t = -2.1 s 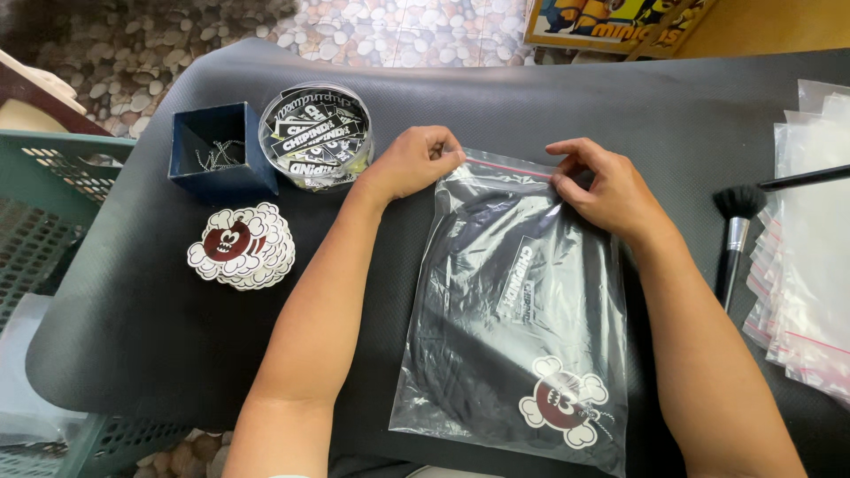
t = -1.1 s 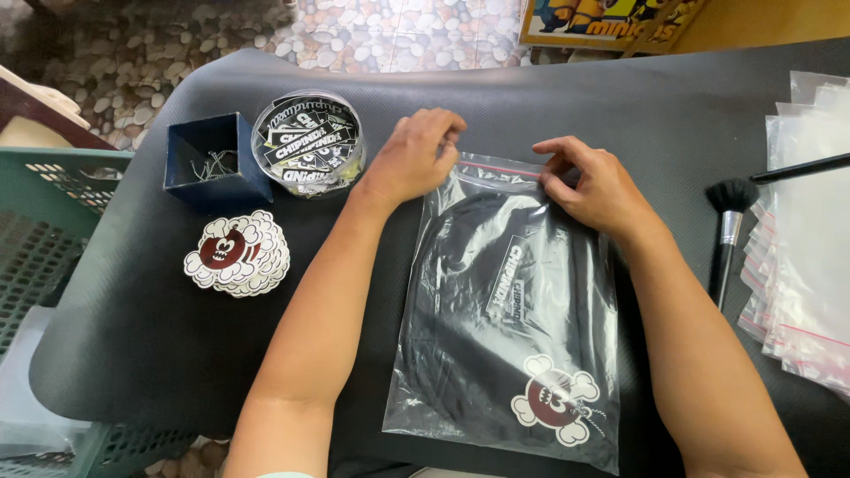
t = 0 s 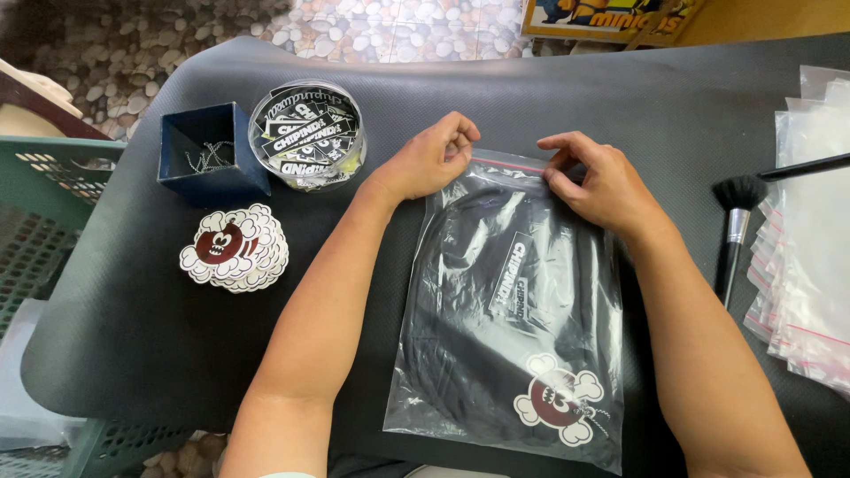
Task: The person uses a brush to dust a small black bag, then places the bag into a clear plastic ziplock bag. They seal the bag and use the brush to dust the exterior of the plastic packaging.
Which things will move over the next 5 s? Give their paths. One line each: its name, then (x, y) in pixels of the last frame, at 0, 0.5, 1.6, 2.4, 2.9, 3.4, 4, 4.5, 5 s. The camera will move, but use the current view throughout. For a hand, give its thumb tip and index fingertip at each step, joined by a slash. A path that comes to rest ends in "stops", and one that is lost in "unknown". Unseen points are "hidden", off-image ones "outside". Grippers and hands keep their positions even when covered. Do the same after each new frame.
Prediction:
left hand: (465, 157)/(472, 141) (464, 156)/(473, 143) (456, 147)/(466, 141) (466, 158)/(460, 155) (463, 158)/(463, 155) (464, 161)/(462, 156) (464, 160)/(460, 156) (467, 155)/(469, 146) (469, 160)/(474, 137)
right hand: (552, 178)/(542, 148) (552, 176)/(542, 146) (496, 164)/(483, 133) (494, 164)/(482, 140) (496, 165)/(481, 140) (495, 164)/(481, 141) (495, 166)/(484, 136) (492, 165)/(485, 141) (492, 167)/(489, 146)

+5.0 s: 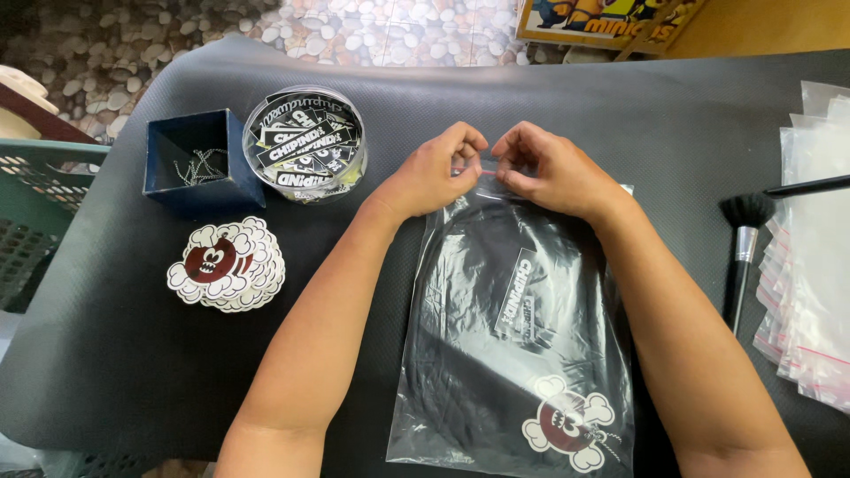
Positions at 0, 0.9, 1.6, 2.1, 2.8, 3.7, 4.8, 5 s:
left hand: (476, 173)/(481, 150) (480, 175)/(484, 147) (472, 174)/(478, 159) (477, 176)/(476, 156) (490, 175)/(481, 173) stops
right hand: (501, 181)/(497, 160) (498, 181)/(495, 157) (497, 186)/(499, 165) (498, 181)/(501, 159) (510, 173)/(510, 151) (514, 179)/(510, 163) (511, 178)/(510, 182) (511, 179)/(510, 181)

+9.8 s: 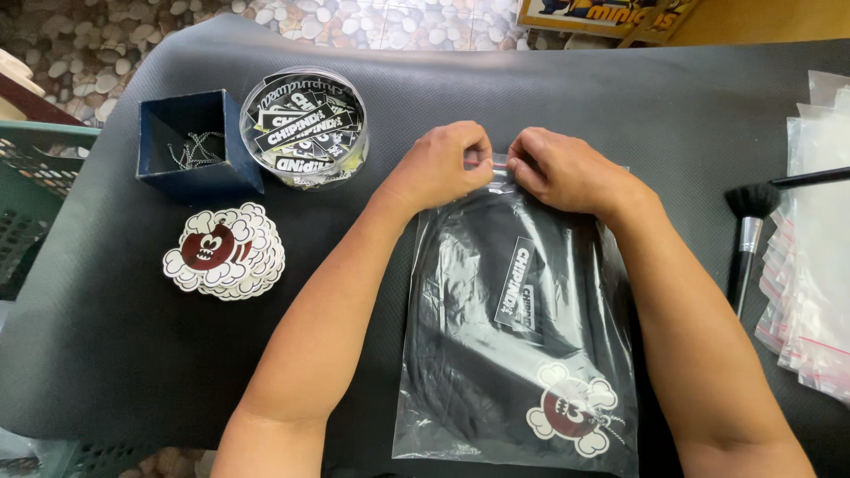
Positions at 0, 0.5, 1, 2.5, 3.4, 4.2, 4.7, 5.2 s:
clear ziplock bag containing a black pouch: (518, 309) (517, 308) (516, 310) (512, 307) (513, 285) stops
black makeup brush with silver band: (746, 247) (746, 247) (746, 247) (746, 247) (746, 247) (741, 254) (659, 229) (633, 218)
left hand: (493, 166)/(480, 164) (500, 164)/(489, 167) (503, 163)/(489, 167) (481, 164)/(499, 142) (466, 149)/(473, 129) (454, 132)/(459, 117) (461, 138)/(471, 129) (459, 139)/(470, 131)
right hand: (513, 169)/(523, 163) (512, 168)/(522, 162) (519, 171)/(520, 167) (535, 170)/(528, 152) (566, 150)/(565, 141) (716, 279)/(756, 254) (684, 262)/(685, 257) (668, 253)/(664, 237)

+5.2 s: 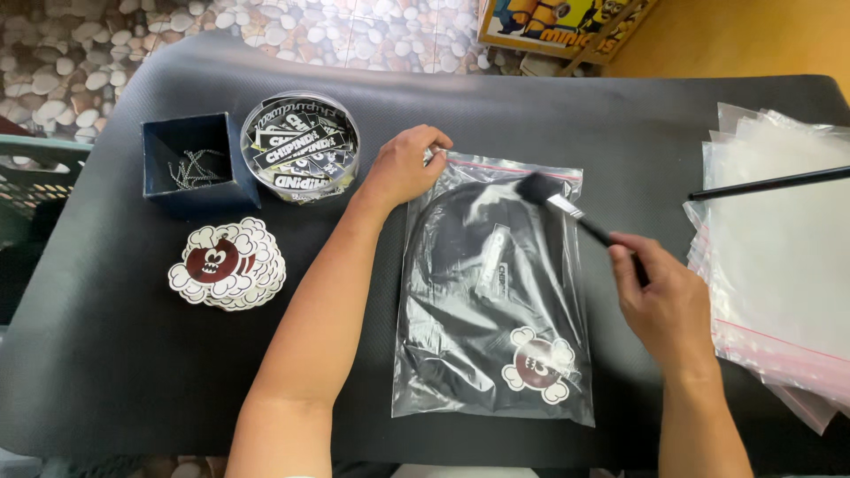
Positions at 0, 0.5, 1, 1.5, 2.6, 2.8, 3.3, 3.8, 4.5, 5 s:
clear ziplock bag containing a black pouch: (493, 281) (492, 282) (492, 282) (494, 284) (490, 282) (492, 283) (495, 282) (678, 296) (499, 248) (495, 247)
black makeup brush with silver band: (588, 226) (526, 306) (611, 209) (650, 260) (669, 240) (670, 246) (670, 246) (669, 243) (669, 239) (611, 212)
left hand: (439, 157)/(449, 149) (438, 155)/(446, 145) (455, 164)/(459, 149) (485, 203)/(491, 184) (473, 178)/(463, 153) (472, 179)/(461, 151) (471, 174)/(462, 147) (481, 158)/(480, 141) (461, 151)/(454, 155) (432, 138)/(422, 136)
right hand: (617, 254)/(613, 241) (571, 311)/(555, 300) (631, 243)/(635, 225) (677, 280)/(679, 272) (638, 285)/(653, 265) (581, 284)/(601, 264) (562, 267)/(568, 277) (718, 235)/(732, 253) (654, 258)/(676, 241) (638, 238)/(626, 223)

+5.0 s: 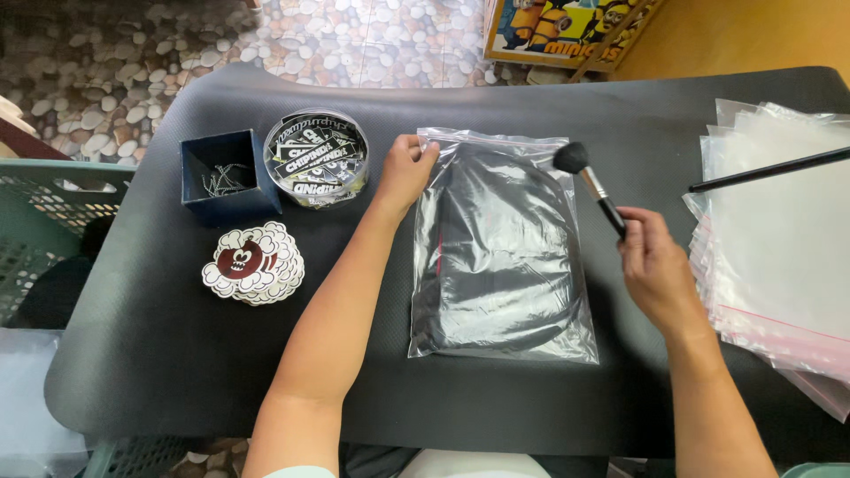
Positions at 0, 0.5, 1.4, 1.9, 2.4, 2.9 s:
black makeup brush with silver band: (604, 203) (531, 214) (573, 301) (566, 193) (566, 190) (651, 225)
right hand: (632, 227)/(621, 214) (546, 233)/(535, 214) (610, 300)/(589, 300) (590, 215)/(580, 204) (577, 212)/(578, 199) (654, 254)/(663, 232)

